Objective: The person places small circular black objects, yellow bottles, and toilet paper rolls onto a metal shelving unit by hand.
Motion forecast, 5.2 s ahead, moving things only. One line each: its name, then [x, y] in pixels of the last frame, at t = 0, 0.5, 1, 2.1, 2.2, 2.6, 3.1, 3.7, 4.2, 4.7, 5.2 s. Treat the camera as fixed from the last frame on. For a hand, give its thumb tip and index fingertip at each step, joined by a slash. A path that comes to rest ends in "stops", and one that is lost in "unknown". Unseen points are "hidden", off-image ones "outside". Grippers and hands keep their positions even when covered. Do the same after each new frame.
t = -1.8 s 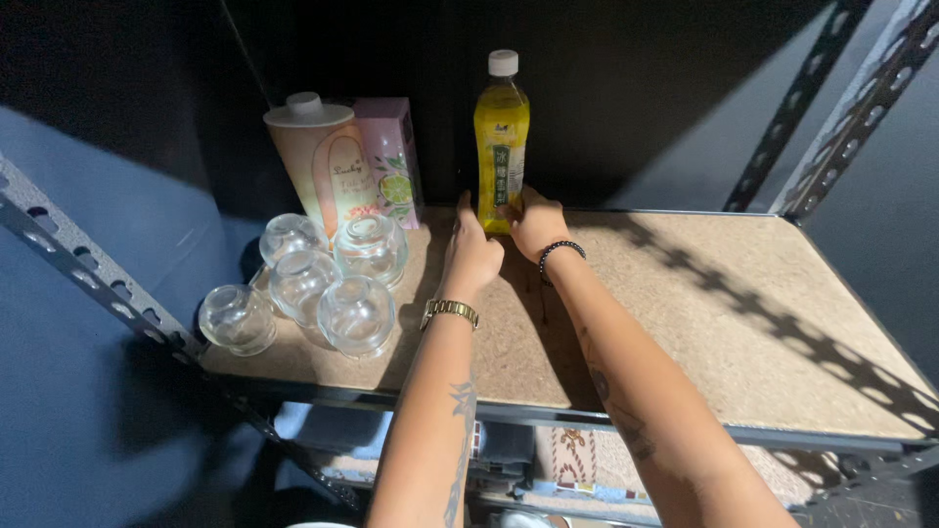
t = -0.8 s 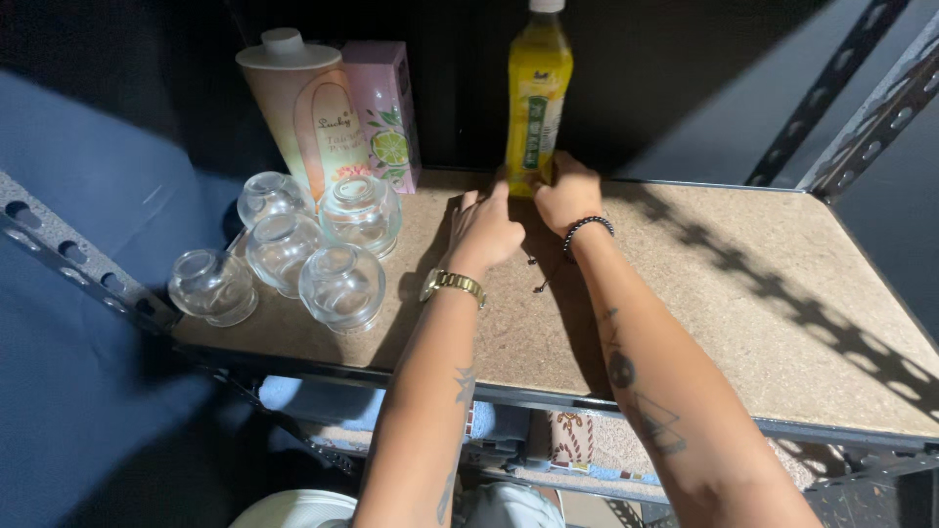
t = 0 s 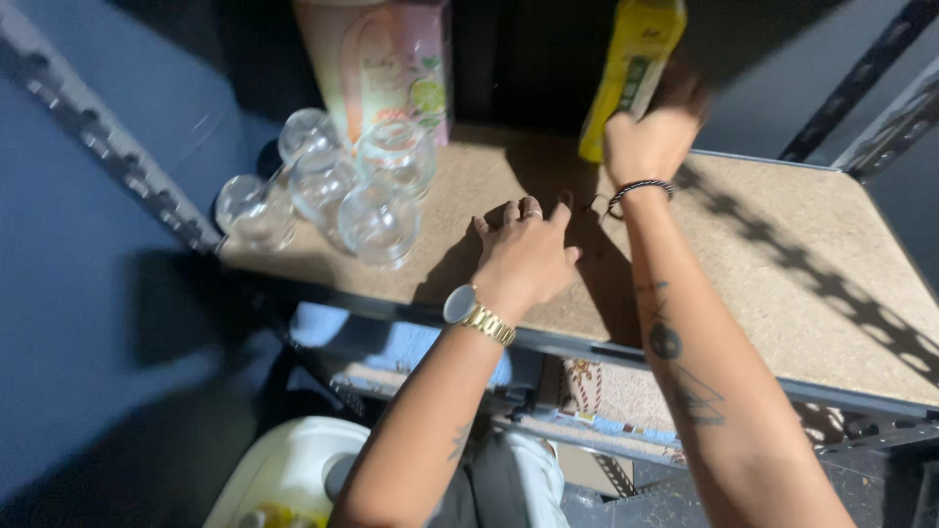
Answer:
round black stone: hidden outside [354, 500] [322, 489] [318, 483] [380, 382] [463, 260] [480, 157] [478, 143] [474, 147] [469, 166]
left hand: [576, 250]/[566, 197] [263, 445]/[270, 411] [320, 510]/[344, 520] [314, 505]/[303, 499] [309, 508]/[293, 492] [383, 439]/[341, 353] [454, 288]/[429, 247] [488, 218]/[467, 167] [484, 193]/[465, 153] [471, 193]/[463, 163] [470, 235]/[468, 230]
right hand: [637, 119]/[667, 69] [361, 422]/[377, 388] [339, 486]/[358, 466] [326, 519]/[322, 469] [321, 523]/[308, 454] [387, 444]/[376, 315] [455, 304]/[473, 227] [486, 181]/[496, 147] [484, 165]/[491, 132] [483, 171]/[492, 139] [488, 158]/[490, 125]

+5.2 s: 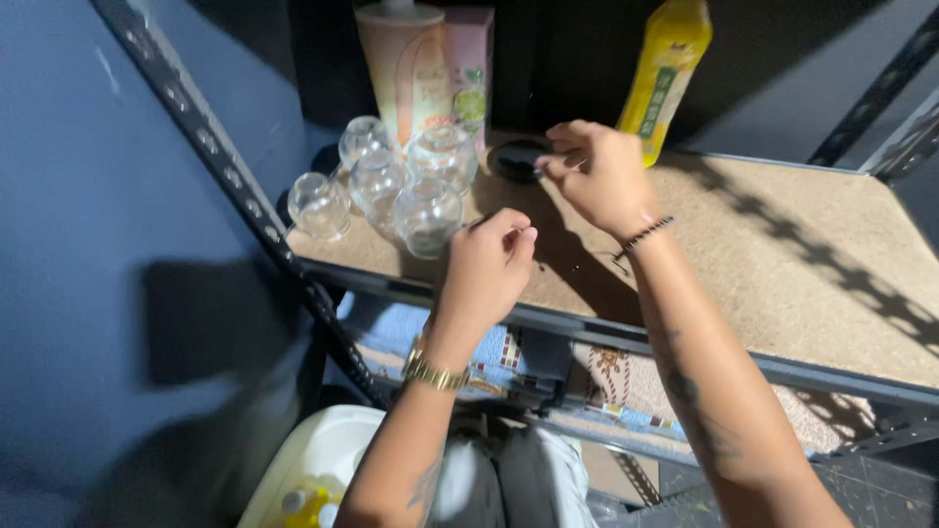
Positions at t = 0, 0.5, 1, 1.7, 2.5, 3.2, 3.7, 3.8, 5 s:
round black stone: hidden [365, 484] [388, 482] [389, 476] [390, 467] [545, 137] [534, 137] [530, 137] [542, 141]
left hand: [532, 232]/[530, 228] [358, 454]/[363, 448] [397, 503]/[403, 509] [417, 506]/[405, 505] [378, 494]/[357, 464] [517, 178]/[501, 147] [526, 175]/[512, 143] [528, 180]/[514, 142] [538, 178]/[524, 144]
right hand: [545, 165]/[547, 135] [371, 435]/[381, 454] [386, 482]/[389, 478] [360, 479]/[384, 492] [401, 499]/[379, 437] [543, 186]/[563, 97] [530, 163]/[545, 98] [530, 161]/[546, 100] [541, 165]/[565, 113]

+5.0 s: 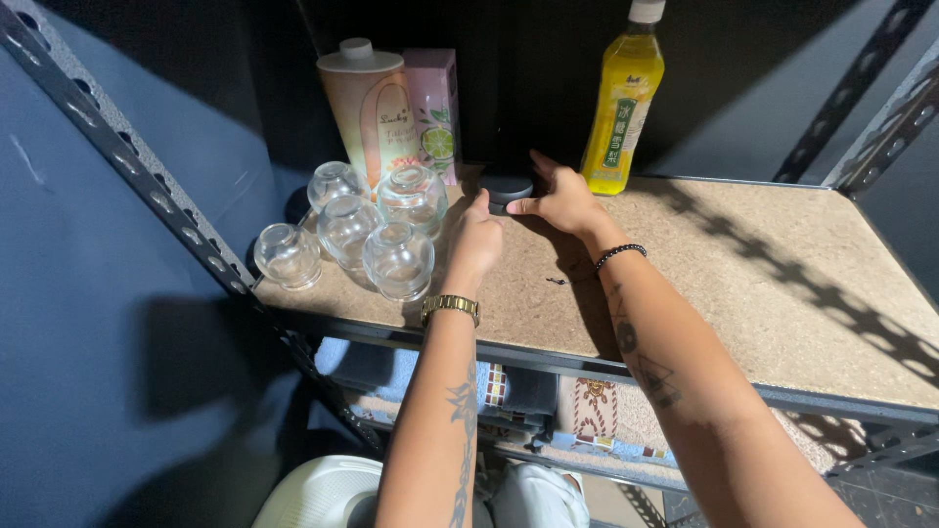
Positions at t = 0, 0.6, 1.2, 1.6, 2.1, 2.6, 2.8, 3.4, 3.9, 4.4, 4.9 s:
round black stone: [361, 521] [361, 521] [361, 521] [361, 521] [348, 521] [343, 520] [350, 523] [368, 495] [486, 260] [505, 163] [503, 176]
left hand: [499, 224]/[485, 190] [502, 224]/[486, 193] [288, 504]/[301, 460] outside/[333, 526] [330, 510]/[335, 522] [331, 498]/[327, 520] [339, 507]/[340, 520] [354, 526]/[330, 481] [472, 311]/[432, 253] [496, 180]/[472, 149] [487, 189]/[472, 166]

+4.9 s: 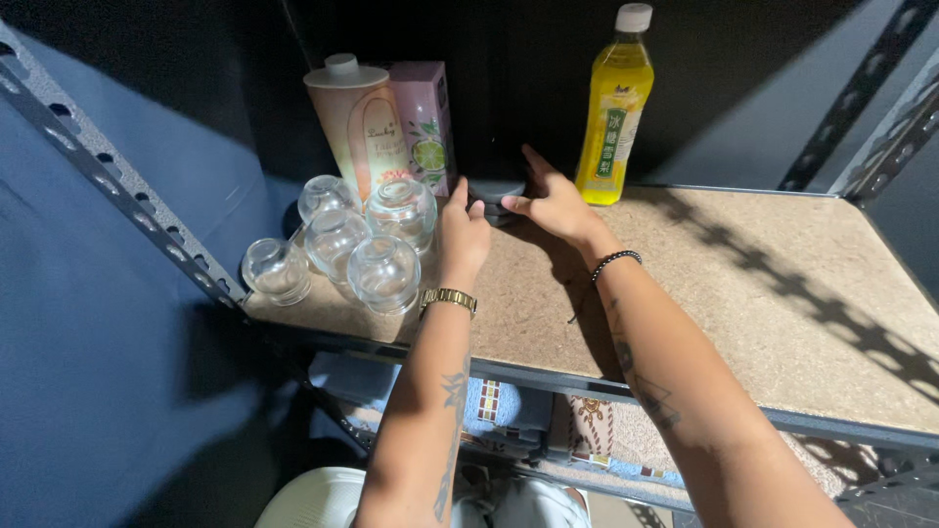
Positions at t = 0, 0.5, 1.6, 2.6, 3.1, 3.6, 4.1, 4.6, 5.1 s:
round black stone: hidden hidden hidden [365, 522] [348, 525] outside [428, 344] [492, 244] [485, 252]
left hand: [477, 201]/[463, 178] [477, 204]/[464, 180] [290, 468]/[260, 428] outside/[343, 523] outside outside [429, 405]/[370, 331] [496, 275]/[452, 235] [503, 282]/[449, 259]
right hand: [496, 198]/[513, 149] [502, 196]/[516, 159] [366, 459]/[346, 416] [358, 516]/[381, 527] [337, 508]/[359, 514] outside/[337, 516] [439, 408]/[437, 311] [509, 276]/[510, 223] [506, 279]/[504, 234]

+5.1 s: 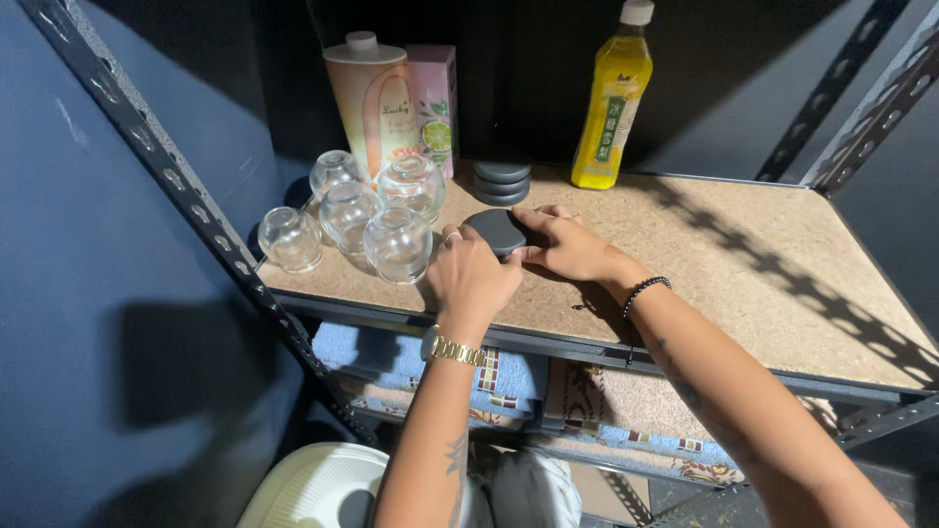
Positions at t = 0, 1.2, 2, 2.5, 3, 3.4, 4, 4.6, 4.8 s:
round black stone: outside outside [381, 512] [373, 520] outside [378, 422] [506, 187] [496, 211] [496, 212]
left hand: [518, 255]/[463, 234] [277, 460]/[286, 456] outside outside outside [366, 468]/[337, 425] [497, 223]/[464, 187] [483, 240]/[461, 210] [479, 241]/[462, 213]
right hand: [516, 255]/[512, 214] [401, 379]/[410, 394] [346, 515]/[359, 525] [333, 521]/[371, 481] outside/[344, 504] [374, 466]/[367, 382] [509, 221]/[527, 133] [501, 238]/[505, 168] [502, 240]/[503, 171]

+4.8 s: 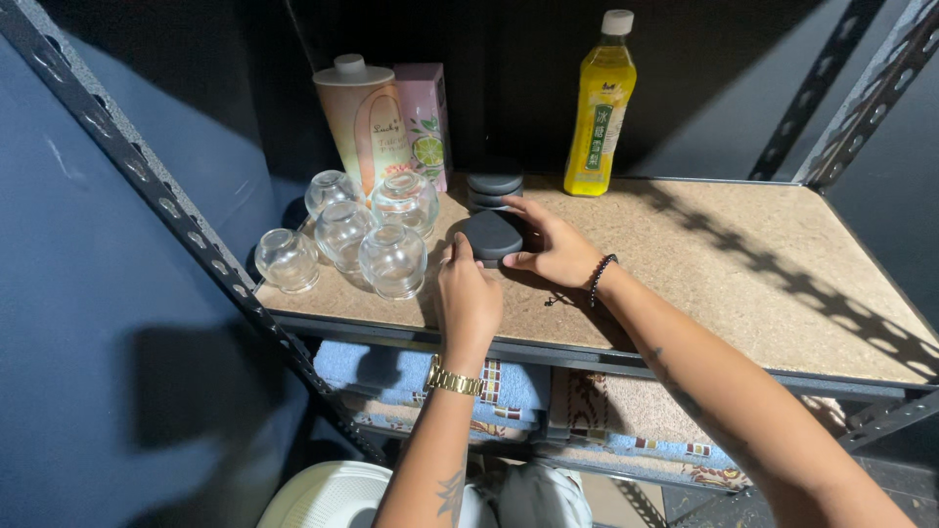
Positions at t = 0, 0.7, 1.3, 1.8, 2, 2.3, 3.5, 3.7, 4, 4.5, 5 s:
round black stone: outside outside outside outside [361, 516] [364, 518] [368, 493] [391, 454] [466, 300] [491, 207] [490, 213]
left hand: [476, 263]/[458, 236] [480, 267]/[457, 237] [361, 464]/[338, 449] [346, 511]/[357, 515] [352, 494]/[340, 513] [355, 506]/[338, 521] [355, 506]/[341, 486] [379, 497]/[355, 433] [450, 347]/[415, 288] [477, 229]/[453, 202] [473, 238]/[454, 211]
right hand: [498, 261]/[496, 194] [497, 263]/[499, 197] [401, 425]/[384, 411] [351, 512]/[352, 501] [376, 512]/[381, 516] [372, 510]/[382, 520] [354, 527]/[352, 463] [382, 497]/[367, 415] [467, 353]/[468, 254] [494, 239]/[513, 154] [508, 224]/[508, 182]

